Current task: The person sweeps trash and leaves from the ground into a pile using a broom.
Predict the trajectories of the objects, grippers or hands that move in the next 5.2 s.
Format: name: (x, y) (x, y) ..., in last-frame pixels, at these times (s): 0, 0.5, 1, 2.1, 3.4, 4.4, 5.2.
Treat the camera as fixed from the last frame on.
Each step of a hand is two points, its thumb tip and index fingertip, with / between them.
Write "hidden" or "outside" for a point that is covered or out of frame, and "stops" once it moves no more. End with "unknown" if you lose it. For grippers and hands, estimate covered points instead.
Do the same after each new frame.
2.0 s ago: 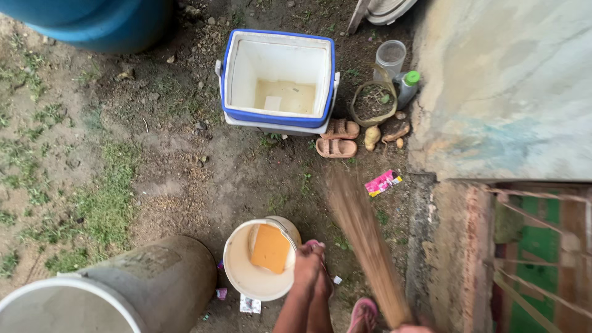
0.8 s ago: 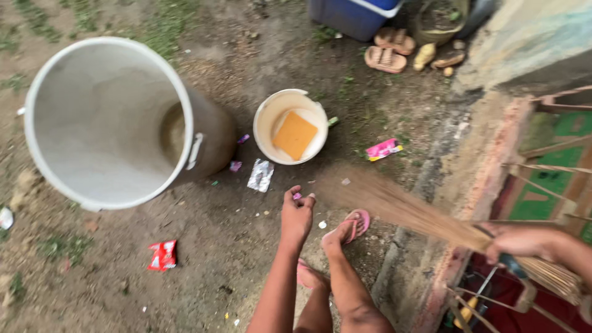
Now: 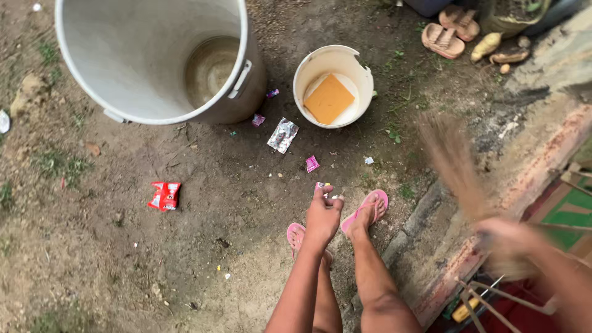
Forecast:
stick broom: (467, 194) (442, 213) (417, 177) (279, 243) (312, 184) (219, 230) (270, 244)
silver foil wrapper: (283, 135) (283, 135) (283, 135) (283, 135) (283, 135) (184, 198) (181, 194)
long pink and silver sachet: (324, 190) (324, 190) (324, 190) (233, 232) (238, 240) stops
small pink wrapper: (312, 164) (312, 164) (312, 164) (219, 196) (202, 228) stops
small pale green rolled wrapper: hidden hidden hidden (262, 203) (237, 217) hidden hidden
left hand: (339, 201)/(329, 189) (318, 194)/(310, 184) (333, 199)/(325, 189) (298, 205)/(291, 197) (246, 220)/(241, 215) (218, 250)/(215, 244) (239, 272)/(233, 272)
right hand: (448, 242)/(450, 239) (468, 253)/(467, 243) (436, 203)/(433, 193) (330, 285)/(322, 269) (329, 218)/(333, 201) (260, 254)/(255, 244) (285, 227)/(291, 227)

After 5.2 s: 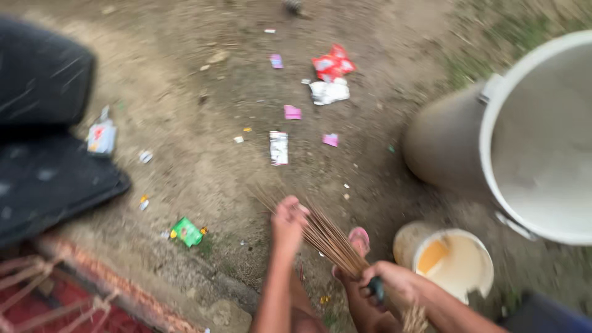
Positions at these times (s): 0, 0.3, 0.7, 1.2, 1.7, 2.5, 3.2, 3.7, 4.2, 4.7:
stick broom: (338, 250) (334, 182) (370, 288) (375, 282) outside (383, 318) outside outside (268, 312) (208, 320)
long pink and silver sachet: (278, 148) (288, 56) hidden hidden hidden hidden hidden hidden hidden hidden
left hand: (301, 210)/(297, 198) (276, 236)/(268, 227) (251, 254)/(245, 243) (297, 270)/(288, 261) (347, 318)/(336, 306) outside outside/(316, 325) outside/(306, 324) outside outside
right hand: (365, 274)/(365, 281) (362, 231)/(359, 226) (377, 291)/(382, 293) (389, 290)/(392, 300) outside outside outside outside (294, 314)/(287, 319) (231, 321)/(224, 325)

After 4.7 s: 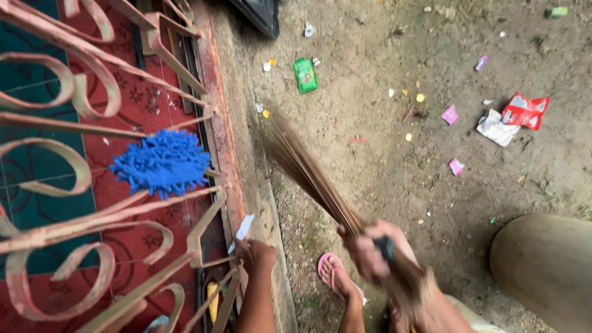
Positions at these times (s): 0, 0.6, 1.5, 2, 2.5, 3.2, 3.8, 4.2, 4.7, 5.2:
stick broom: (342, 211) (335, 161) (376, 117) (347, 127) (333, 108) (365, 31) (349, 45) (389, 67) (404, 140) (493, 107)
white paper strip: (242, 231) (266, 210) outside (274, 73) (316, 20) (427, 20) stops
left hand: (273, 248)/(253, 244) (284, 228)/(264, 223) (367, 120)/(358, 142) (357, 125)/(356, 129) (360, 112)/(361, 123) (365, 75)/(365, 71) (365, 69)/(360, 67) (390, 120)/(387, 115) (412, 167)/(405, 163) (504, 140)/(495, 145)
right hand: (375, 232)/(356, 229) (357, 167)/(355, 172) (401, 181)/(401, 188) (366, 151)/(357, 157) (353, 128)/(352, 146) (341, 86)/(344, 94) (361, 79)/(363, 84) (363, 131)/(361, 137) (402, 177)/(400, 184) (483, 147)/(478, 152)

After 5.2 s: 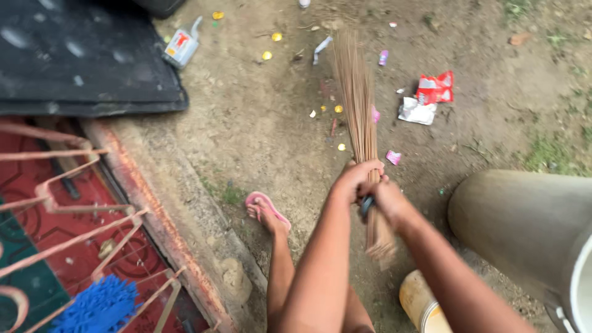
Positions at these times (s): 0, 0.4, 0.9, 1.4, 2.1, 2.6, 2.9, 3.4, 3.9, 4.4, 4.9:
stick broom: (364, 148) (376, 145) (441, 162) (371, 142) (410, 63) (395, 133) outside (352, 70) (344, 116) (359, 42) outside
red snack wrapper: (435, 88) (435, 88) (435, 88) (435, 88) (443, 80) outside stops
silver foil wrapper: (417, 111) (417, 111) (417, 111) (417, 111) (421, 96) hidden hidden hidden hidden hidden hidden
small pink-purple wrapper: (393, 158) (393, 158) (399, 147) (405, 136) hidden hidden hidden hidden hidden hidden hidden
left hand: (383, 172)/(380, 175) (409, 163)/(403, 164) (451, 207)/(447, 204) (377, 152)/(367, 158) (411, 73)/(402, 66) (399, 73)/(373, 71) outside (372, 34)/(353, 40) (331, 57)/(296, 56) (312, 39)/(282, 44) (244, 27)/(235, 45)
right hand: (362, 190)/(361, 193) (560, 253)/(545, 222) (427, 260)/(433, 239) (351, 136)/(337, 135) (377, 79)/(369, 84) (359, 124)/(355, 123) (340, 1)/(332, 8) (342, 60)/(334, 65) (378, 112)/(358, 137) (383, 65)/(363, 62) (314, 35)/(307, 45)

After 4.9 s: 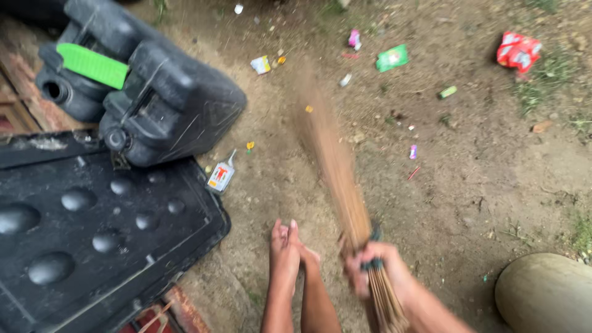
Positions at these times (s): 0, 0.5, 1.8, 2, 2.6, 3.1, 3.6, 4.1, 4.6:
stick broom: (352, 213) (249, 202) (309, 33) outside outside outside outside outside outside
small pink wrapper: (354, 39) (354, 39) (354, 39) (354, 39) (354, 39) (354, 39) (354, 39) (391, 19) outside
small pink-purple wrapper: hidden hidden hidden hidden outside (401, 97) stops
left hand: (293, 225)/(282, 223) (195, 191)/(195, 194) (255, 48)/(244, 60) (237, 22)/(230, 37) (207, 3)/(212, 19) outside outside outside outside
right hand: (362, 255)/(356, 264) (252, 216)/(241, 214) (315, 31)/(306, 35) (281, 8)/(272, 13) outside outside (267, 14)/(262, 16) outside outside

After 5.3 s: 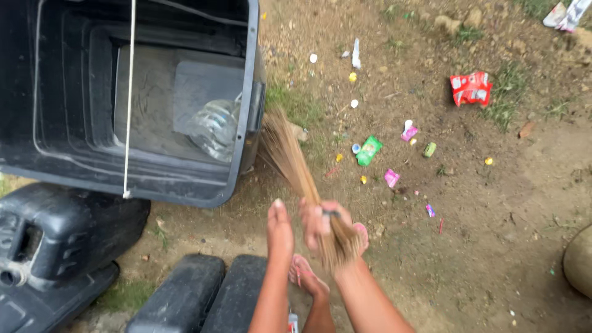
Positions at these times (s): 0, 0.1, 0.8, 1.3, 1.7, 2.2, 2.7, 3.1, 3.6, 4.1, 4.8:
stick broom: (308, 190) (328, 179) (377, 243) (392, 193) (457, 282) (398, 211) (325, 145) (395, 219) (441, 196) (437, 152) (558, 175)
red snack wrapper: (471, 89) (471, 89) (471, 89) (471, 89) (471, 89) (471, 89) (471, 89) (471, 89) (471, 89) (471, 89) (443, 40)
small pink wrapper: (409, 132) (409, 132) (409, 132) (420, 140) (409, 140) (409, 140) (409, 140) (409, 140) hidden hidden hidden
small pink-purple wrapper: (391, 178) (391, 178) (391, 178) (391, 178) (391, 178) (346, 109) (327, 46) outside outside stops
purple candy wrapper: (430, 211) (430, 211) (430, 211) (430, 211) (430, 211) (424, 160) (431, 152) (431, 152) outside outside outside
green sachet: (368, 151) (368, 151) (368, 151) (403, 130) (408, 124) stops
white paper strip: (356, 53) (356, 53) (356, 53) (356, 53) (356, 53) (356, 53) (356, 53) (356, 53) outside outside outside
left hand: (279, 206)/(281, 204) (276, 208)/(277, 205) (316, 211)/(315, 210) (332, 206)/(328, 203) (383, 248)/(375, 239) (399, 250)/(373, 219) (334, 174)/(326, 162) (406, 229)/(400, 227) (434, 219)/(426, 207) (475, 201)/(437, 175) (579, 215)/(574, 171)
right hand: (329, 211)/(311, 206) (342, 184)/(327, 180) (402, 299)/(403, 306) (407, 246)/(409, 248) (436, 272)/(434, 274) (387, 250)/(396, 230) (321, 174)/(320, 167) (384, 226)/(371, 217) (399, 209)/(393, 206) (427, 209)/(417, 210) (519, 224)/(510, 221)

